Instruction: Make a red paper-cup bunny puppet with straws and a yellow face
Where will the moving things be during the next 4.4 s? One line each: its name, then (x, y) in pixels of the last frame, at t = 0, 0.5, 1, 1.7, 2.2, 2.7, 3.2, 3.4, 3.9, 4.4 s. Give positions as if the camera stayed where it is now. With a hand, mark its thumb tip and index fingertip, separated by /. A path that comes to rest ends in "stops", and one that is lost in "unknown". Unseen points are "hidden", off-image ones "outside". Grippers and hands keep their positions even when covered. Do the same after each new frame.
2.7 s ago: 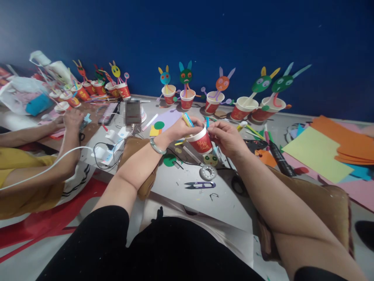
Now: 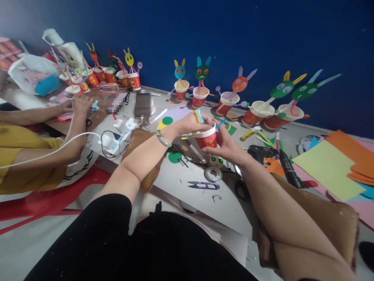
red paper cup with straws: (207, 138) (212, 131) (231, 120) (225, 121) (222, 124) (227, 135) (226, 135) (226, 135) (227, 135) (224, 128)
right hand: (200, 150)/(205, 116) (203, 144)/(212, 111) (214, 131)/(227, 111) (207, 137)/(222, 106) (264, 117)/(244, 107) (236, 121)/(242, 119) (236, 120)/(242, 122) (234, 119)/(241, 123) (238, 120)/(243, 122) (252, 108)/(251, 106)

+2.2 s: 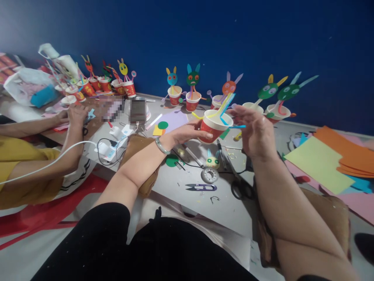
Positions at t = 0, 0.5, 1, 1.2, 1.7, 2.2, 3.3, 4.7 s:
red paper cup with straws: (214, 126) (219, 137) (218, 136) (219, 136) (219, 136) (216, 130) (195, 109) (200, 111)
left hand: (216, 137)/(218, 127) (219, 152)/(226, 139) (219, 151)/(227, 134) (219, 152)/(227, 135) (220, 152)/(226, 133) (216, 144)/(219, 133) (202, 109)/(200, 108) (204, 104)/(203, 114)
right hand: (250, 118)/(232, 110) (225, 124)/(232, 121) (226, 122)/(232, 123) (224, 121)/(231, 124) (228, 122)/(233, 124) (240, 110)/(239, 109) (224, 143)/(221, 141) (212, 182)/(208, 182)

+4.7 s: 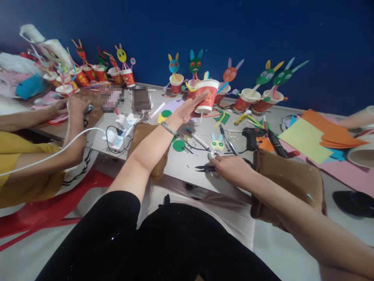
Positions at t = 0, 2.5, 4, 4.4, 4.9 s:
red paper cup with straws: (206, 96) (215, 105) (215, 106) (212, 103) (209, 99)
purple thread snips: (209, 169) (217, 121) stops
left hand: (211, 88)/(209, 99) (222, 94)/(218, 109) (223, 98)/(216, 112) (216, 95)/(213, 107) (213, 91)/(214, 104)
right hand: (218, 163)/(213, 164) (212, 118)/(214, 132) stops

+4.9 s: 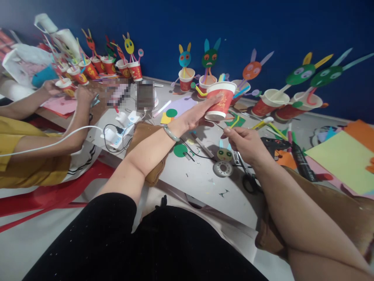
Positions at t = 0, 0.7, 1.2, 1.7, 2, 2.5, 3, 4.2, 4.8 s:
red paper cup with straws: (220, 101) (224, 110) (221, 120) (222, 125) (221, 125) (218, 126) stops
purple thread snips: (225, 130) (238, 133) (242, 134) (243, 136) (243, 139) (241, 140) (240, 141) (237, 140) (236, 141)
left hand: (225, 92)/(226, 107) (225, 124)/(231, 104) (218, 133)/(226, 116) (218, 138)/(223, 121) (212, 139)/(222, 122) (212, 130)/(217, 114) (204, 94)/(208, 99) (202, 92)/(202, 96) (197, 83)/(200, 94)
right hand: (221, 126)/(222, 139) (232, 133)/(237, 134) (240, 135)/(246, 137) (241, 138)/(248, 140) (242, 144)/(249, 146) (241, 145)/(247, 146) (240, 145)/(246, 145) (239, 145)/(243, 142) (240, 145)/(242, 142)

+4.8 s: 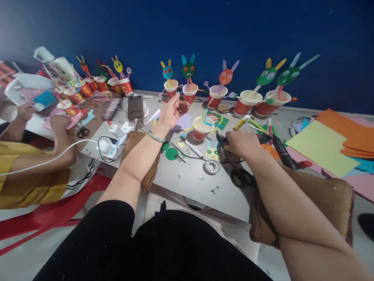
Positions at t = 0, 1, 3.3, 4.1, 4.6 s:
purple thread snips: (223, 140) (222, 139) (216, 143) (221, 141) (227, 144)
left hand: (179, 93)/(182, 102) (207, 98)/(202, 123) (173, 194)/(167, 192) (157, 167)/(156, 159) (156, 168)/(158, 161)
right hand: (227, 144)/(229, 140) (226, 143)/(226, 139) (222, 145)/(218, 142) (224, 145)/(224, 142) (230, 149)/(232, 143)

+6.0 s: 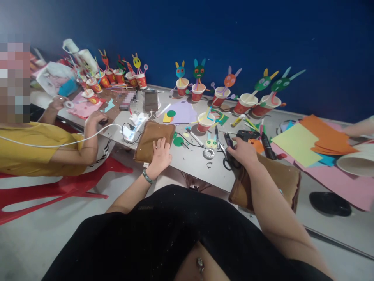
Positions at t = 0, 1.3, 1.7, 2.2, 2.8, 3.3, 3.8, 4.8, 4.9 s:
left hand: (166, 154)/(170, 149) (180, 143)/(182, 147) (181, 143)/(184, 147) (181, 143)/(184, 145) (181, 143)/(184, 148) (181, 142)/(185, 146) (200, 141)/(202, 142) (198, 117)/(196, 106) (203, 122)/(202, 107)
right hand: (228, 146)/(231, 139) (247, 153)/(251, 152) (246, 153)/(251, 153) (246, 153)/(251, 153) (246, 153)/(248, 154) (246, 153)/(249, 153) (246, 153)/(249, 153) (237, 150)/(236, 147) (232, 145)/(232, 142)

